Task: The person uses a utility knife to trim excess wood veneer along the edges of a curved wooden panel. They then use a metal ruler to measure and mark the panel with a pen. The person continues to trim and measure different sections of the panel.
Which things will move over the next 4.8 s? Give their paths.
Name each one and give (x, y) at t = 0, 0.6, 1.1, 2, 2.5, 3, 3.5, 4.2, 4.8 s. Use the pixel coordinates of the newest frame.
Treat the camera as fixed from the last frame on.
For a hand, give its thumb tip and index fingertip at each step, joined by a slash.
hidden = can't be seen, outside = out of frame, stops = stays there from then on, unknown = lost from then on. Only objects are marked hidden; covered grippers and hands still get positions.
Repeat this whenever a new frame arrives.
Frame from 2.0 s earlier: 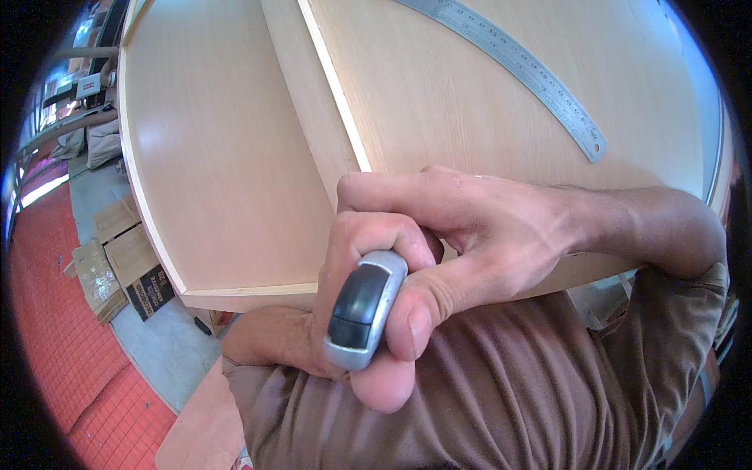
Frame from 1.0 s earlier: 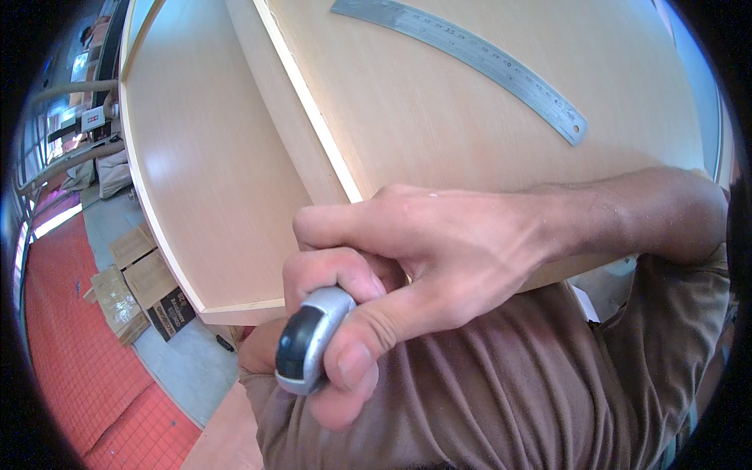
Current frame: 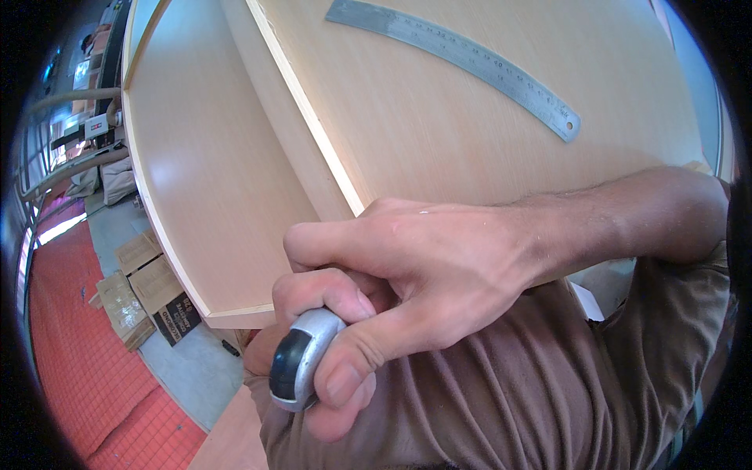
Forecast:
silver, black and yellow utility knife: (308, 355) (306, 363) (233, 425) (188, 367) (208, 348) (208, 348) (210, 325) (235, 309) (314, 304)
left hand: (306, 444)/(330, 331) (294, 439)/(306, 321) outside/(240, 406) outside/(140, 358) (185, 466)/(159, 344) (184, 456)/(163, 345) (182, 436)/(194, 326) (199, 423)/(222, 303) (258, 394)/(343, 278)
right hand: (322, 383)/(368, 302) (325, 389)/(366, 305) (325, 325)/(357, 261) (444, 268)/(450, 254) (438, 261)/(447, 250) (443, 261)/(446, 248) (449, 256)/(452, 240) (459, 276)/(466, 262) (461, 241)/(469, 220)

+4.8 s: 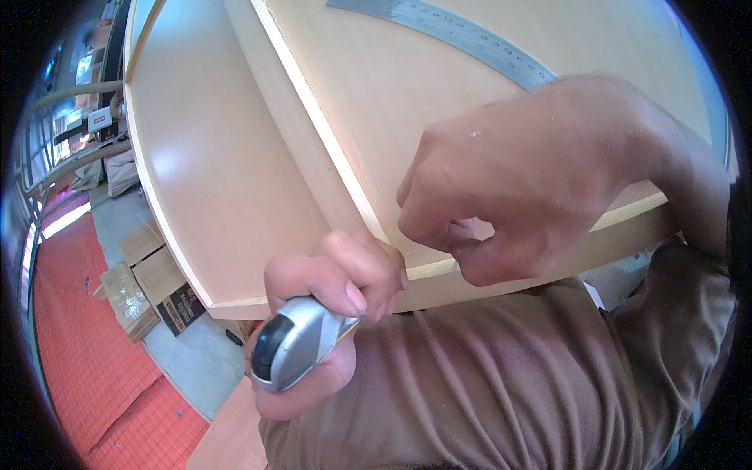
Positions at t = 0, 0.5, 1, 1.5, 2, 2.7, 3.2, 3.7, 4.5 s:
silver, black and yellow utility knife: (308, 335) (332, 349) (340, 356) (346, 343) (278, 395) (207, 374) (205, 363) (198, 362) (174, 383)
left hand: (244, 432)/(344, 304) (283, 444)/(361, 307) (307, 457)/(372, 310) (317, 455)/(378, 298) outside/(252, 437) (202, 461)/(174, 373) (196, 450)/(172, 356) (191, 446)/(170, 359) (189, 444)/(159, 380)
right hand: (488, 255)/(498, 229) (482, 267)/(481, 240) (462, 282)/(461, 268) (438, 297)/(434, 273) (431, 259)/(421, 250) (478, 245)/(482, 236) (476, 252)/(484, 240) (472, 257)/(474, 245) (463, 262)/(472, 249)

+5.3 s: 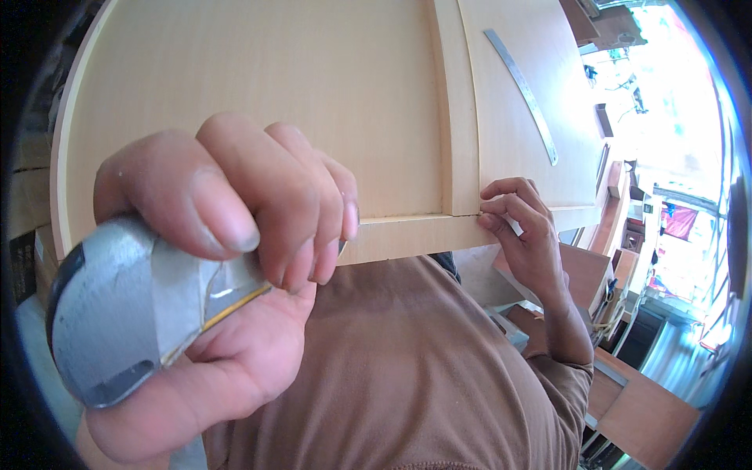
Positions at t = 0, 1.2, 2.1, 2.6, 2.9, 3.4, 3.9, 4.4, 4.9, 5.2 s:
silver, black and yellow utility knife: (200, 294) (563, 207) (557, 183) (547, 179) (545, 159) (546, 159) (565, 152) (521, 182) (257, 235) (149, 342)
short pale veneer sliver: (479, 213) (531, 188) (504, 214) (503, 216) (500, 218) (501, 217) (503, 219) (507, 180) (544, 181) (542, 187)
left hand: outside/(200, 240) (617, 345)/(579, 193) (606, 232)/(541, 166) (599, 241)/(532, 166) (601, 211)/(523, 155) (590, 213)/(522, 144) (611, 188)/(540, 148) unknown
right hand: (482, 219)/(486, 208) (538, 179)/(535, 182) (510, 211)/(504, 202) (509, 213)/(503, 207) (505, 215)/(498, 210) (506, 213)/(502, 208) (509, 217)/(507, 213) (513, 173)/(518, 170) (549, 176)/(551, 173) (549, 184)/(546, 181)

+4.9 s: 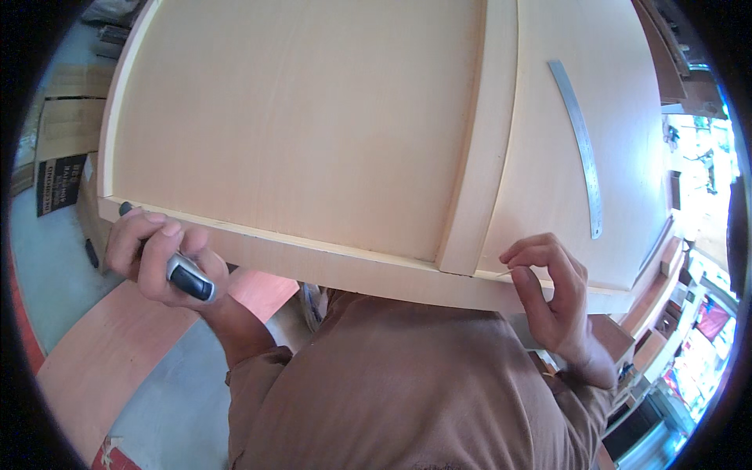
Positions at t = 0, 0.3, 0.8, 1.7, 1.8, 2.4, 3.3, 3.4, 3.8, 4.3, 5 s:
silver, black and yellow utility knife: (168, 256) (120, 286) (124, 284) (124, 279) (124, 276) (130, 274) (360, 465) (491, 448) (581, 380) (533, 410) (493, 318)
short pale veneer sliver: (506, 273) (505, 277) hidden hidden hidden (532, 255) hidden hidden hidden hidden hidden
left hand: (180, 234)/(157, 237) (120, 297)/(110, 293) (152, 316)/(122, 320) (146, 305)/(129, 306) (146, 304)/(129, 304) (132, 268)/(123, 257) outside/(348, 450) (495, 459)/(509, 420) (583, 399)/(588, 375) (529, 443)/(562, 395) (480, 357)/(519, 297)
right hand: (516, 268)/(519, 265) (513, 277)/(514, 271) (568, 276)/(572, 266) (555, 276)/(559, 267) (553, 275)/(557, 268) (532, 261)/(537, 261) (514, 337)/(516, 332) (517, 345)/(521, 339) (535, 363)/(553, 351) (501, 368)/(542, 358) (517, 307)/(534, 279)

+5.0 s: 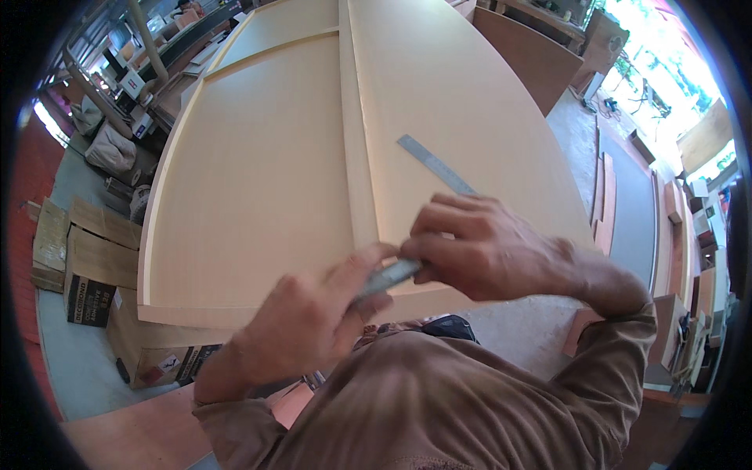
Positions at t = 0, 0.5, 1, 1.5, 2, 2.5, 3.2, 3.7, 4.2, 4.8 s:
silver, black and yellow utility knife: (391, 275) (342, 48) (340, 41) (340, 53) (340, 70) (354, 145) (377, 267) (322, 163) (262, 143) (258, 151)
left hand: (387, 298)/(387, 247) (347, 47)/(337, 43) (340, 37)/(333, 34) (346, 47)/(336, 43) (345, 73)/(329, 76) (350, 141)/(336, 141) (384, 287)/(363, 259) (323, 181)/(303, 150) (265, 151)/(253, 140) (265, 159)/(257, 147)
right hand: (425, 274)/(411, 243) (437, 114)/(435, 102) (431, 117)/(430, 107) (433, 116)/(433, 105) (432, 112)/(431, 102) (432, 112)/(430, 101) (436, 108)/(433, 98) (438, 119)/(433, 113) (384, 122)/(366, 119) (383, 116)/(369, 116)

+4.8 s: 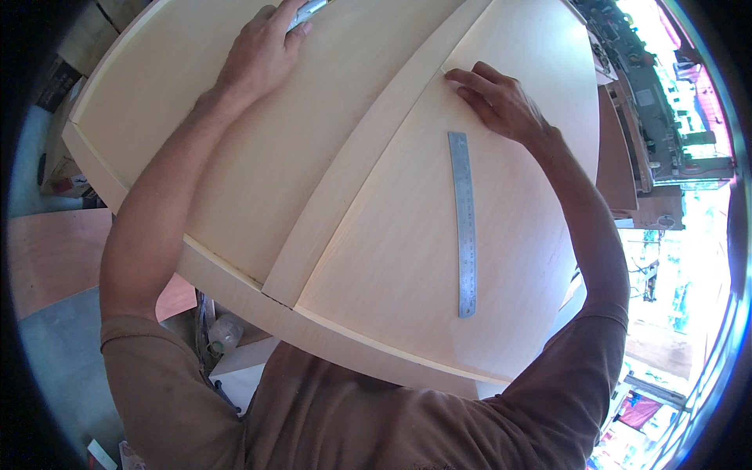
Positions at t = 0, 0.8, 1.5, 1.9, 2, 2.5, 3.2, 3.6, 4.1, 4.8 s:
silver, black and yellow utility knife: (301, 14) (306, 11) (305, 11) (304, 11) (305, 10) (303, 9) (292, 4) (291, 3) (291, 8) (291, 33)
thin curled veneer shaving: hidden hidden hidden hidden hidden (453, 97) (419, 119) (396, 135) (409, 156) (427, 186)
left hand: (301, 27)/(303, 8) (303, 22)/(301, 4) (302, 22)/(297, 6) (302, 21)/(297, 6) (302, 21)/(297, 5) (299, 21)/(294, 4) (285, 17)/(279, 2) (286, 16)/(278, 2) (292, 19)/(282, 4) (311, 24)/(311, 4)
right hand: (461, 89)/(448, 76) (448, 68)/(454, 65) (515, 94)/(519, 90) (447, 107)/(436, 82) (448, 104)/(436, 83) (455, 125)/(444, 110) (424, 98)/(421, 94) (420, 170)/(420, 167) (415, 220)/(420, 198) (424, 192)/(425, 145)

